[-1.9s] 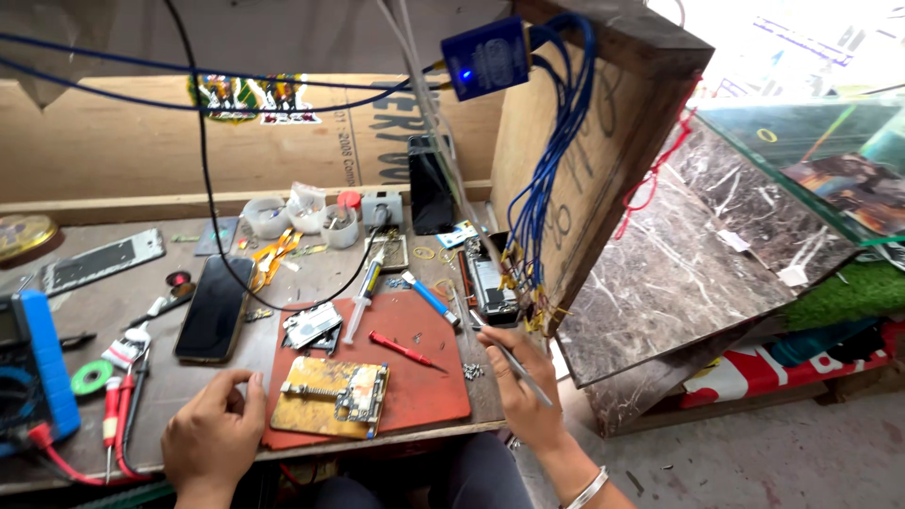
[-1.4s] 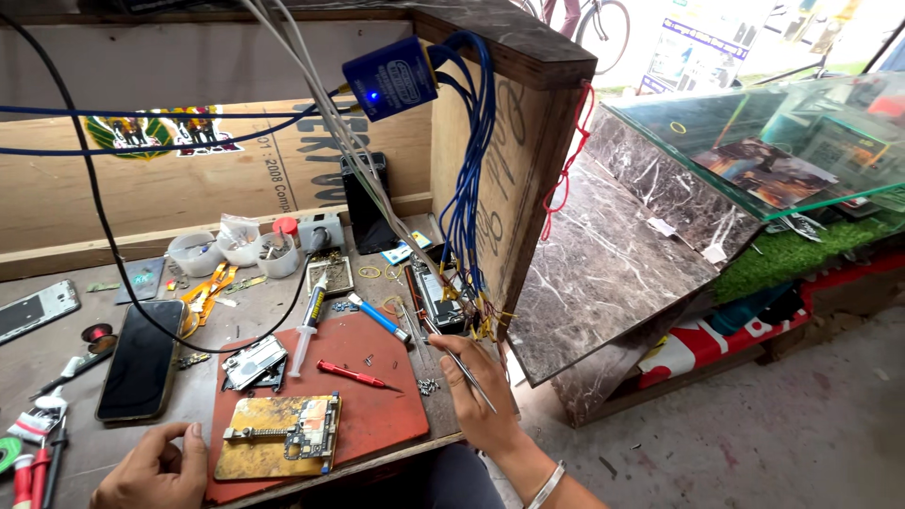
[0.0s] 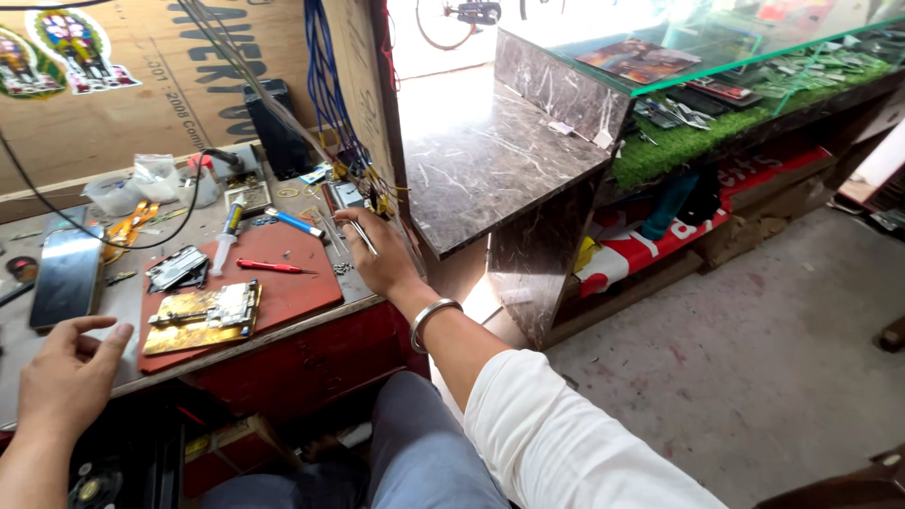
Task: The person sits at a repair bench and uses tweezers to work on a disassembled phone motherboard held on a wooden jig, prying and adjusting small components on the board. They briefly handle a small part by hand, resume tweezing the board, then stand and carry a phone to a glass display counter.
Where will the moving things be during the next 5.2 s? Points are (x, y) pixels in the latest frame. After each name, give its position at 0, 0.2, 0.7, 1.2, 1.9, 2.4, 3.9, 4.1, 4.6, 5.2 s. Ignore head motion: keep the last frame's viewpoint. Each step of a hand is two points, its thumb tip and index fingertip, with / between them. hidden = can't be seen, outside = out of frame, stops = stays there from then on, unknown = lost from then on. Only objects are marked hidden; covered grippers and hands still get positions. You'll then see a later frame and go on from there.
left hand: (139, 311)/(114, 312) (141, 315)/(115, 311) (129, 319)/(119, 339) (120, 329)/(119, 341) (117, 330)/(117, 335) (116, 331)/(115, 335) (115, 332)/(115, 337) (115, 332)/(115, 338) (117, 334)/(118, 338) (121, 337)/(124, 344)
right hand: (338, 216)/(330, 203) (337, 218)/(330, 204) (345, 226)/(340, 211) (341, 231)/(343, 213) (332, 227)/(339, 208) (326, 229)/(334, 212) (325, 235)/(332, 219) stops

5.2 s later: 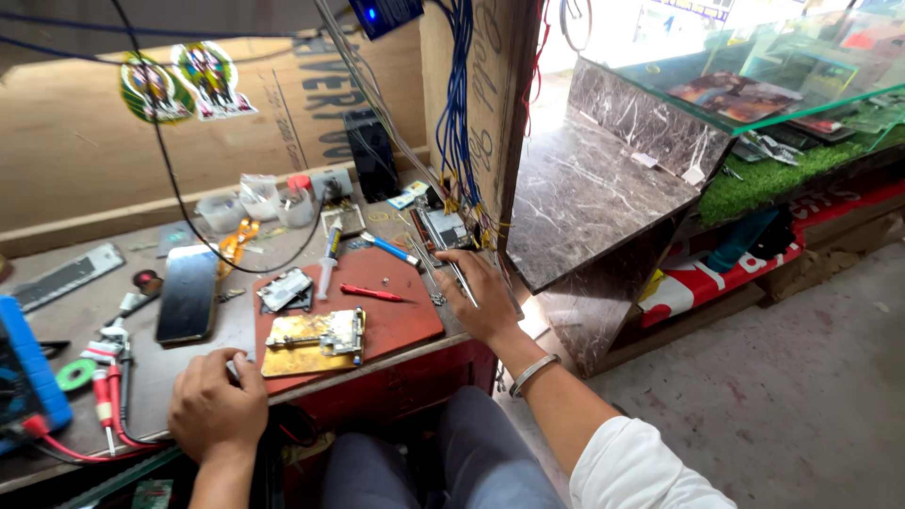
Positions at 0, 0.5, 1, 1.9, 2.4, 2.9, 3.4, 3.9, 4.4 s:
metal tweezers: (457, 276) (457, 277) (458, 279) (435, 305) (413, 324) stops
left hand: (239, 355)/(240, 362) (234, 361)/(237, 369) (237, 359)/(240, 368) (252, 344)/(243, 340) (314, 335)/(296, 325) (313, 336)/(301, 333) stops
right hand: (440, 274)/(440, 255) (437, 277)/(440, 256) (437, 279)/(440, 256) (418, 306)/(406, 290) (387, 331)/(382, 316) stops

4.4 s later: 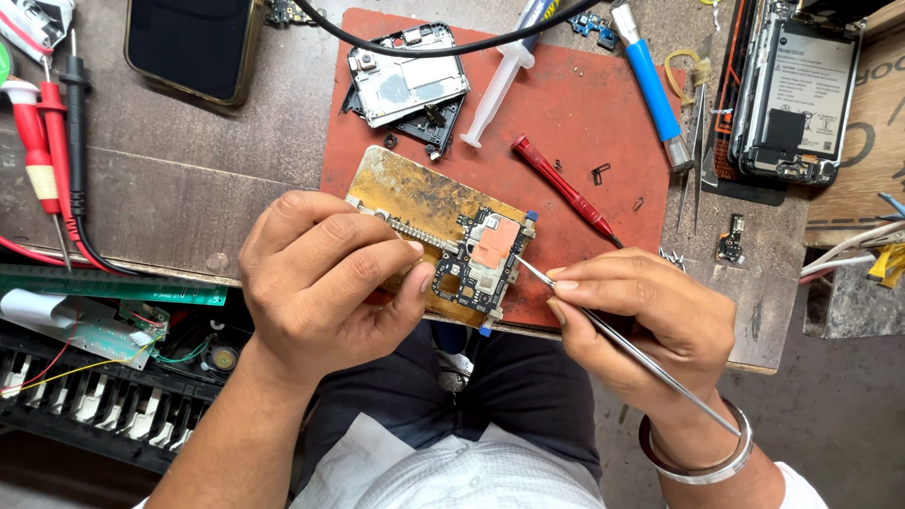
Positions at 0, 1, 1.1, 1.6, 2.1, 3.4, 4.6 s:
metal tweezers: (626, 345) (631, 356) (630, 356) (630, 353) (636, 349) (679, 402) (654, 342)
left hand: (430, 255)/(407, 253) (425, 249)/(406, 253) (426, 249)/(406, 254) (425, 248)/(405, 253) (419, 248)/(405, 253) (417, 261)/(405, 263) (418, 265)/(405, 272)
right hand: (558, 300)/(567, 285) (556, 311)/(564, 296) (556, 311)/(564, 296) (557, 311)/(565, 296) (575, 301)/(592, 289) (633, 364)/(649, 367) (606, 307)/(623, 289)

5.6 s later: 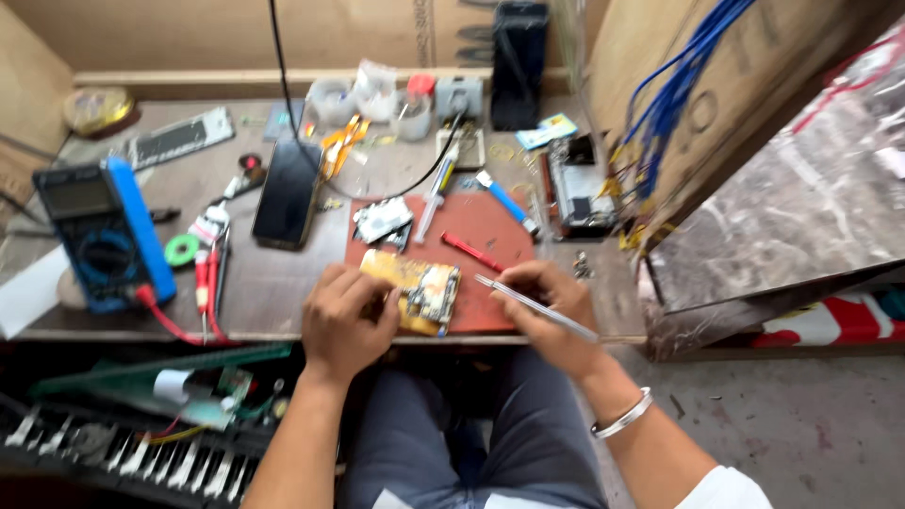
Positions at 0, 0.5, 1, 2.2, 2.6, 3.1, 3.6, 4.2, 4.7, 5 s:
metal tweezers: (536, 307) (539, 311) (528, 305) (514, 303) stops
left hand: (394, 289)/(387, 293) (404, 298)/(391, 289) (448, 334)/(403, 275) (452, 318)/(409, 267) (455, 321)/(410, 268) (452, 326)/(405, 265) stops
right hand: (501, 296)/(508, 279) (499, 306)/(512, 297) (495, 296)/(496, 279) (479, 297)/(480, 283) stops

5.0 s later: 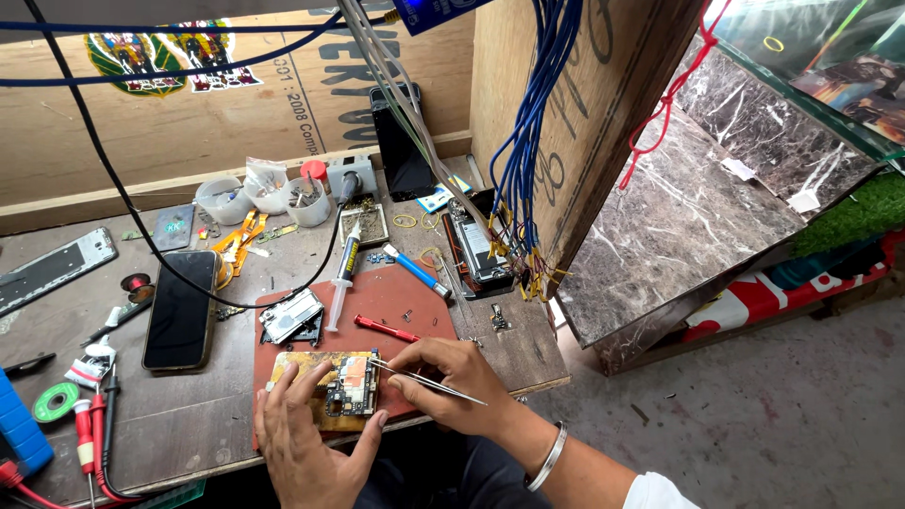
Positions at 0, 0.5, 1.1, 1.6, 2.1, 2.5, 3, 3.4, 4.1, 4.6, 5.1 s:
metal tweezers: (428, 382) (434, 380) (437, 385) (438, 386) (440, 381) (443, 373) (440, 371) stops
left hand: (383, 417)/(320, 364) (379, 414)/(317, 366) (380, 413)/(318, 368) (379, 414)/(318, 368) (379, 413)/(318, 368) (382, 422)/(310, 374) (236, 363)/(214, 351) (248, 361)/(236, 348) (259, 348)/(244, 337) (253, 360)/(243, 348) (252, 364)/(243, 354)
right hand: (400, 385)/(396, 369) (400, 381)/(398, 365) (402, 382)/(401, 372) (400, 385)/(400, 373) (407, 376)/(415, 359) (410, 367)/(420, 355) (408, 364)/(418, 352) stops

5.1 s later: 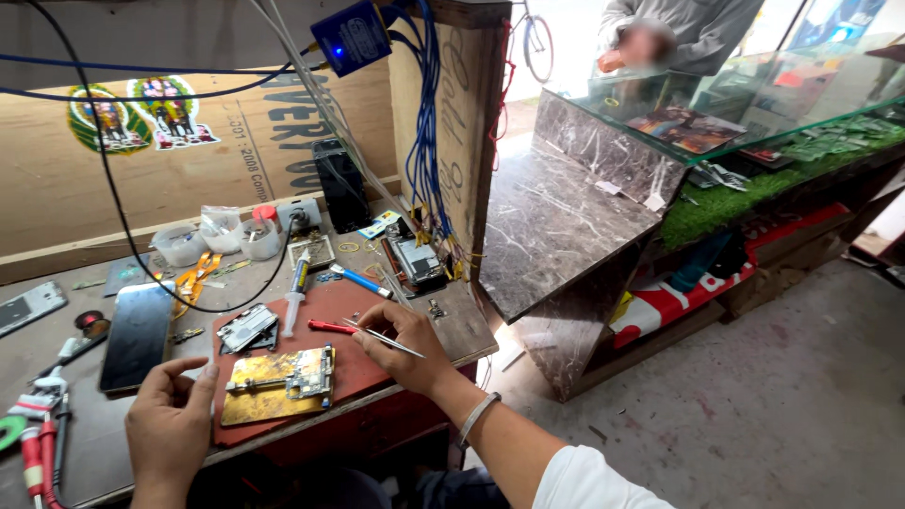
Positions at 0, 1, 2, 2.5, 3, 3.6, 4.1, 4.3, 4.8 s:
metal tweezers: (385, 338) (384, 341) (392, 325) (369, 329) (352, 336) (335, 334) (335, 343) stops
right hand: (356, 335)/(363, 327) (359, 337)/(365, 328) (365, 327)/(373, 318) (361, 334)/(367, 326) (349, 353)/(354, 337) (353, 346)/(357, 337) (349, 340)/(356, 336) stops

